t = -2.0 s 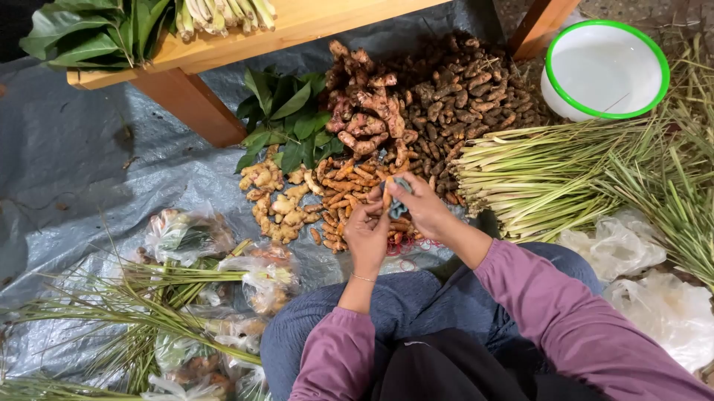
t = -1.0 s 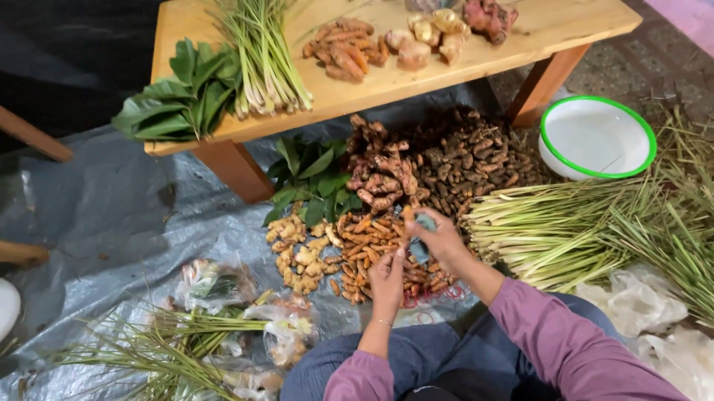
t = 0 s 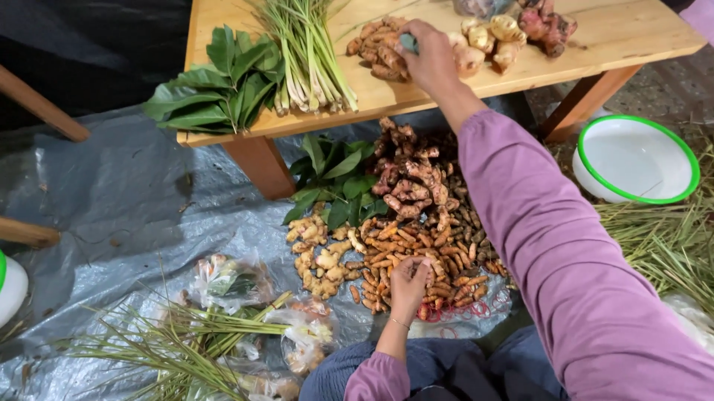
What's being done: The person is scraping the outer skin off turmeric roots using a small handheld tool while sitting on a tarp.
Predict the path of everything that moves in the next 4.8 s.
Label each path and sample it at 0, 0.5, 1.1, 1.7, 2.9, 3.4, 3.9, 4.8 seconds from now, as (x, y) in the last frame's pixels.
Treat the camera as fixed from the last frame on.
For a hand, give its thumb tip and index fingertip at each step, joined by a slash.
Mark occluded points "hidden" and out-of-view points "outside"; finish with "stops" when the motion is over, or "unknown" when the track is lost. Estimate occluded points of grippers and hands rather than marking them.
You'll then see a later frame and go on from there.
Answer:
blue-grey scrubbing cloth: (408, 43) (453, 216) (444, 242) (443, 239) (460, 235) (446, 245) (435, 257) (455, 239)
left hand: (427, 261)/(430, 262) (414, 260)/(416, 254) (415, 268)/(414, 262) (410, 263)/(411, 257) (428, 267)/(424, 250) (434, 272)/(428, 251) (436, 272)/(431, 255) (443, 273)/(430, 253)
right hand: (402, 50)/(401, 37) (435, 222)/(437, 208) (448, 243)/(434, 232) (435, 242)/(432, 235) (456, 217)/(450, 209) (437, 231)/(432, 217) (428, 249)/(421, 236) (444, 231)/(437, 220)

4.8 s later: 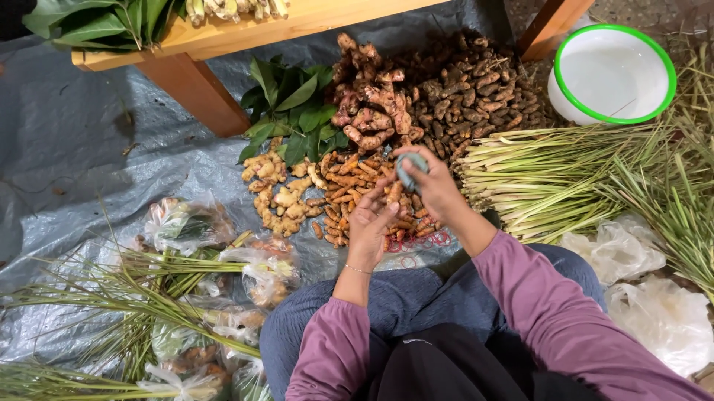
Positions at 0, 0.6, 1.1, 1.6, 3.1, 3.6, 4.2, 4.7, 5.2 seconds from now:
blue-grey scrubbing cloth: (411, 168) (403, 185) (397, 194) (382, 197) (377, 189) (382, 192) (409, 184) (397, 183) (392, 187)
knobby orange turmeric root: (394, 193) (385, 198) (378, 194) (370, 197) (367, 189) (365, 189) (374, 187) (386, 195) (383, 199)
left hand: (397, 204)/(385, 185) (390, 206)/(383, 189) (386, 202)/(373, 191) (381, 199)/(375, 181) (371, 199)/(363, 177) (377, 207)/(361, 184) (380, 201)/(368, 177) (392, 206)/(384, 189) (390, 206)/(383, 191)
right hand: (398, 160)/(391, 149) (393, 176)/(389, 170) (384, 187)/(382, 180) (374, 196)/(361, 169) (383, 190)/(370, 166) (381, 199)/(378, 187) (402, 180)/(395, 173) (387, 185)/(388, 181) (386, 185)/(388, 185)

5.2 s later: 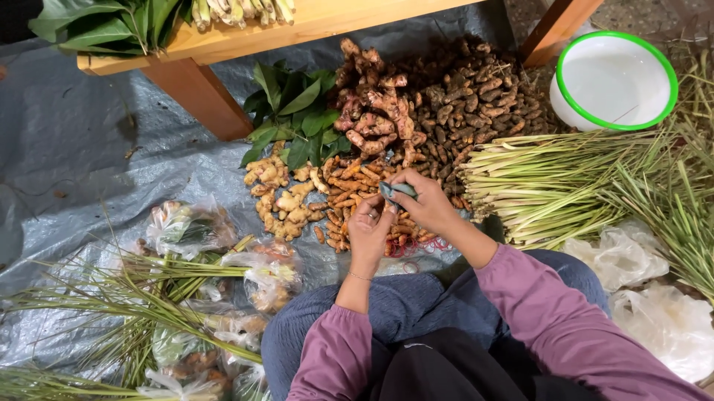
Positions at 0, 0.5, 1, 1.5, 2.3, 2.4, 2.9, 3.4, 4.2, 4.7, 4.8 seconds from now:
blue-grey scrubbing cloth: (396, 192) (404, 194) (411, 185) (409, 199) (415, 192) (415, 191) (416, 194) (420, 190) (413, 192) (414, 192) (417, 186)
right hand: (389, 190)/(392, 190) (392, 186)/(394, 184) (397, 174)/(398, 172) (405, 189)/(387, 185) (398, 198)/(394, 188) (397, 199)/(395, 191) (398, 195)/(399, 190) (402, 182)/(400, 180) (393, 204)/(394, 193) (391, 211)/(396, 193) (396, 196)/(397, 184)

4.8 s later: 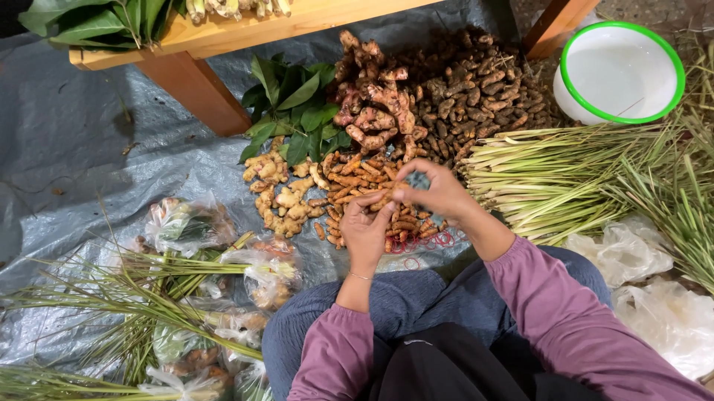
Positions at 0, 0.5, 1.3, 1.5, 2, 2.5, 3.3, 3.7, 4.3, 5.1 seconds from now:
blue-grey scrubbing cloth: (417, 183) (394, 184) (410, 179) (420, 182) (410, 187) (411, 191) (414, 181) (417, 183) (394, 187) (401, 188)
knobby orange turmeric root: (384, 198) (390, 198) (399, 195) (387, 185) (385, 185) (387, 185) (388, 201) (388, 198) (392, 210) (377, 190)
left hand: (394, 203)/(382, 197) (395, 205)/(384, 187) (390, 204)/(397, 189) (384, 202)/(383, 182) (385, 202)/(379, 181) (386, 201)/(382, 180) (373, 198)/(386, 183) (378, 200)/(390, 184) (381, 201)/(387, 184) (392, 203)/(376, 181)
right hand: (396, 192)/(397, 181) (391, 186)/(381, 169) (406, 169)/(393, 161) (412, 159)/(399, 154) (396, 190)/(395, 185) (397, 189)/(396, 186) (396, 190)/(393, 172) (397, 186)/(397, 175) (395, 183)/(379, 166) (389, 193)/(387, 181)

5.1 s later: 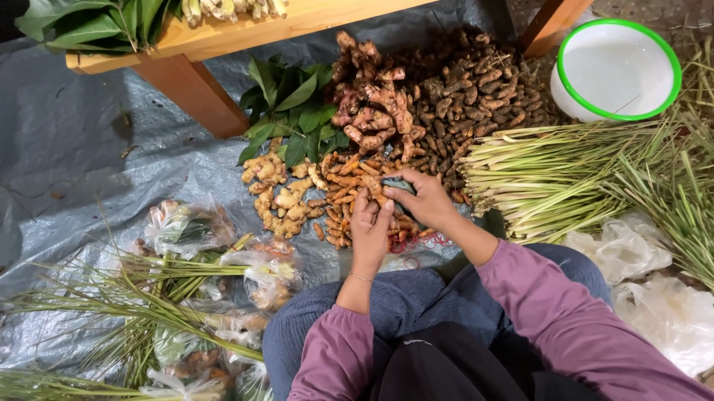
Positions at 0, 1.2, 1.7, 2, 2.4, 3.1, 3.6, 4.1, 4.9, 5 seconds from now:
blue-grey scrubbing cloth: (398, 188) (397, 186) (392, 198) (399, 193) (393, 204) (392, 203) (396, 186) (387, 202) (390, 194) (400, 181)
knobby orange turmeric root: (375, 190) (368, 204) (371, 213) (373, 216) (362, 220) (355, 218) (375, 214) (376, 218) (374, 215) (373, 209)
left hand: (390, 204)/(374, 182) (384, 205)/(382, 204) (400, 209)/(379, 223) (392, 208)/(379, 225) (399, 211)/(371, 229) (392, 204)/(365, 229) (372, 196)/(380, 203) (366, 201)/(384, 198) (359, 195)/(382, 198) (353, 195)/(383, 188)
right hand: (386, 193)/(385, 181) (406, 160)/(390, 154) (389, 185)/(380, 162) (395, 190)/(396, 189) (387, 186)/(391, 197) (389, 211)/(383, 195) (388, 197)/(387, 178) (382, 206)/(376, 194) (391, 203)/(381, 188) (399, 185)/(393, 168)

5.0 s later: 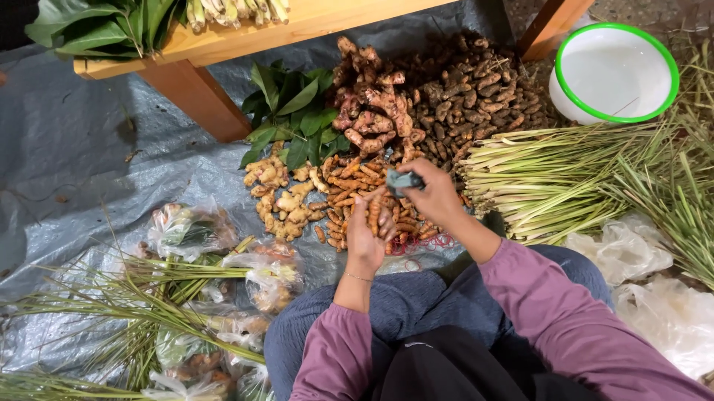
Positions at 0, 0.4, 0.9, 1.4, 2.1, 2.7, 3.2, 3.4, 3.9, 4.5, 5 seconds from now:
blue-grey scrubbing cloth: (402, 182) (377, 214) (388, 223) (392, 203) (400, 188) (402, 195) (416, 172) (420, 172) (420, 169) (412, 178) (402, 191)
knobby orange turmeric root: (375, 209) (366, 214) (362, 208) (368, 194) (389, 200) (383, 197) (397, 197) (394, 191) (401, 199) (397, 200) (384, 205)
left hand: (355, 194)/(385, 188) (345, 198)/(374, 188) (346, 197)/(352, 178) (370, 202)/(363, 182) (385, 205)/(391, 193) (377, 203)/(379, 188) (392, 207)/(394, 192) (389, 206)/(391, 189) (395, 207)/(397, 191) (403, 211)/(395, 195) (392, 206)/(380, 198)
right hand: (401, 185)/(395, 169) (378, 215)/(367, 204) (390, 228)/(382, 219) (389, 210)/(388, 192) (395, 187)/(389, 175) (393, 204)/(389, 189) (403, 171)/(408, 162) (401, 174)/(404, 164) (405, 165)/(407, 161) (398, 173)/(404, 167) (394, 195)/(391, 186)

